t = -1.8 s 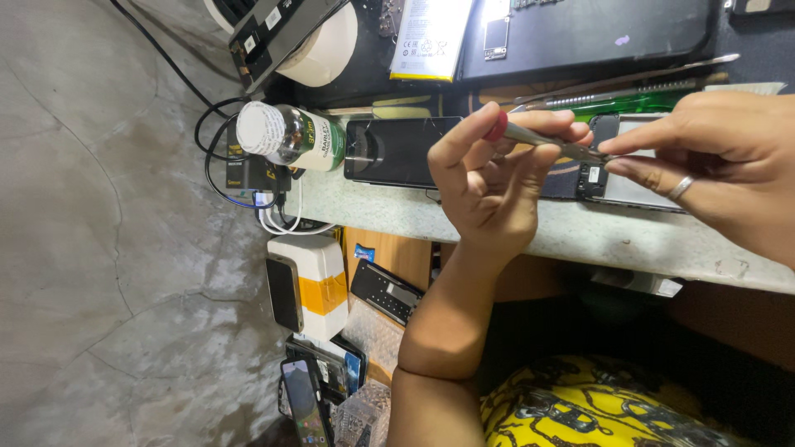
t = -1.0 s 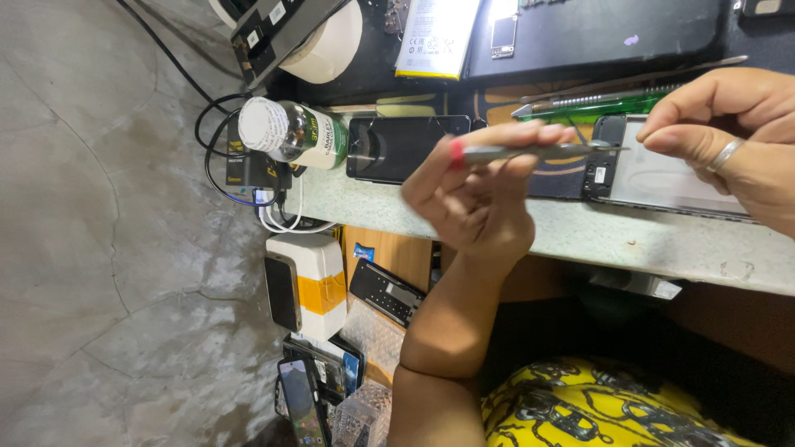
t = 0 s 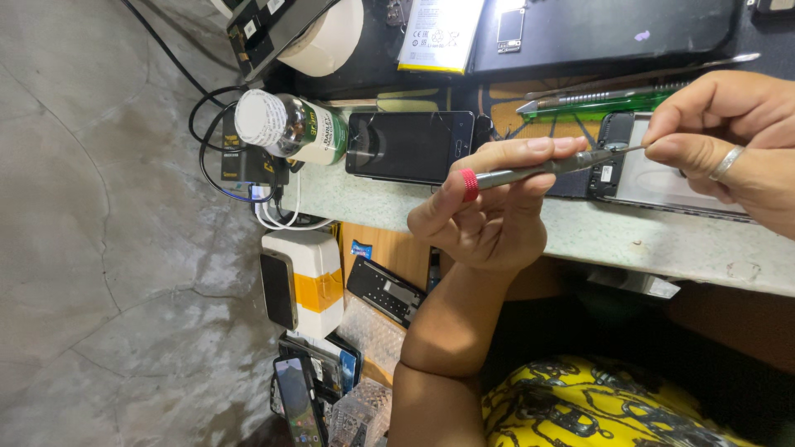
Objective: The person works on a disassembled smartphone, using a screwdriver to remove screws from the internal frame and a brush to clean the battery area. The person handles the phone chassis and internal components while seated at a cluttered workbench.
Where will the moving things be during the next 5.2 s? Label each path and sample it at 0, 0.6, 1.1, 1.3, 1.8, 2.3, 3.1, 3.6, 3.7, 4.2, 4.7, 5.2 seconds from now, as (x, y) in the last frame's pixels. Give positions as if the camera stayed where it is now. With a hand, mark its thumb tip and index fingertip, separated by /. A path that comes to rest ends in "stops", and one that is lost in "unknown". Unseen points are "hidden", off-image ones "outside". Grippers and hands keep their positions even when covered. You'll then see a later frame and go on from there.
precision screwdriver with red cap: (547, 168) (551, 174) (556, 169) (557, 169) (553, 173) (580, 169) (630, 156) (644, 159) (637, 160) hidden hidden hidden
left hand: (537, 181)/(451, 172) (558, 189)/(471, 189) (559, 184)/(474, 182) (564, 183)/(480, 180) (563, 184)/(494, 168) (616, 182)/(584, 167) (659, 191)/(655, 159) (644, 193)/(658, 165) (646, 189)/(654, 162) (635, 192)/(648, 165) (642, 194)/(653, 158) (649, 201)/(679, 169)
right hand: (650, 136)/(644, 135) (648, 133)/(642, 132) (654, 149)/(651, 140) (650, 150)/(647, 139) (660, 138)/(657, 116) (657, 141)/(648, 128) (643, 178)/(628, 157) (648, 174)/(630, 148) (648, 171)/(628, 146) (649, 164)/(631, 141) (646, 173)/(626, 150) (648, 176)/(628, 154)

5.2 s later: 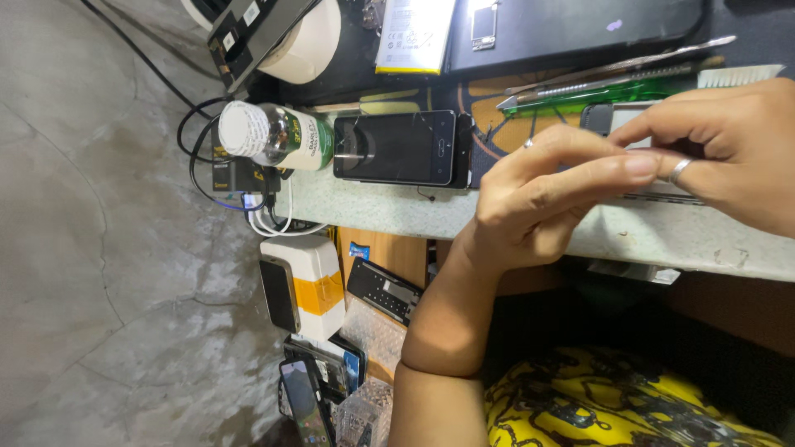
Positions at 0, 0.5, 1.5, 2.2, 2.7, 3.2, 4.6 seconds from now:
precision screwdriver with red cap: hidden hidden (556, 124) (569, 128) (572, 128) (522, 154) (523, 156)
left hand: (632, 190)/(655, 158) (631, 192)/(644, 160) (562, 139)/(507, 87) (586, 150)/(528, 96) (578, 145)/(510, 96) (533, 167)/(434, 154) (536, 166)/(437, 163)
right hand: (640, 161)/(619, 140) (639, 158)/(614, 143) (631, 155)/(616, 135) (631, 159)/(621, 138) (635, 134)/(638, 130) (640, 141)/(627, 134) (632, 152)/(605, 133)

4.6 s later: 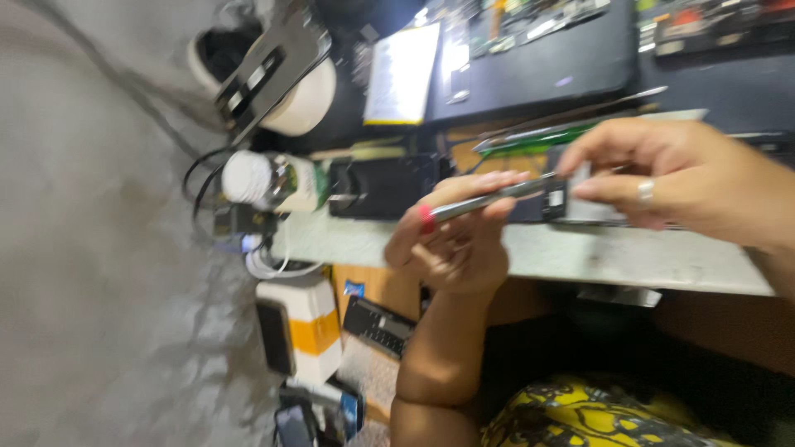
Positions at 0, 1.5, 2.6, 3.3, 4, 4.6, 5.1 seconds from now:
precision screwdriver with red cap: (487, 199) (505, 186) (463, 196) (472, 200) (479, 203) (488, 189) (509, 175)
left hand: (500, 206)/(417, 208) (521, 194)/(443, 197) (479, 197)/(391, 212) (483, 208)/(392, 221) (495, 204)/(402, 222) (515, 191)/(451, 175) (533, 180)/(486, 164)
right hand: (584, 189)/(562, 174) (612, 113)/(608, 82) (552, 179)/(558, 138) (570, 166)/(564, 156) (574, 166)/(572, 160) (596, 148)/(590, 135) (590, 197)/(583, 163)

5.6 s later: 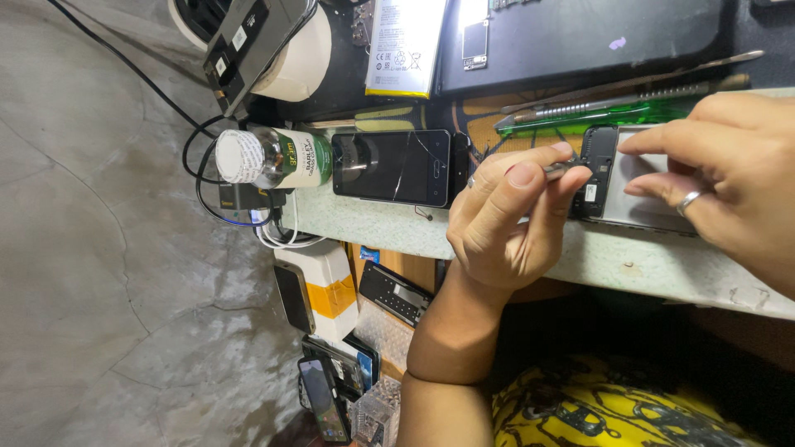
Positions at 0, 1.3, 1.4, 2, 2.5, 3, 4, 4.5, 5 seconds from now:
precision screwdriver with red cap: (554, 169) hidden hidden hidden hidden (449, 157) (634, 178) (618, 179) (625, 171)
disassembled smartphone chassis: (689, 178) (684, 184) (682, 185) (679, 182) (674, 185) (727, 186) (741, 277) hidden hidden
left hand: (579, 174)/(526, 165) (586, 169)/(568, 155) (593, 172)/(566, 156) (592, 169)/(570, 150) (588, 175)/(584, 152) (489, 164)/(401, 136) (629, 179)/(644, 161) (605, 172)/(628, 156) (611, 174)/(628, 134)
right hand: (636, 189)/(627, 146) (632, 192)/(621, 150) (632, 189)/(620, 151) (621, 189)/(612, 173) (613, 188)/(603, 174) (580, 243)/(609, 185) (688, 387)/(641, 351) unknown

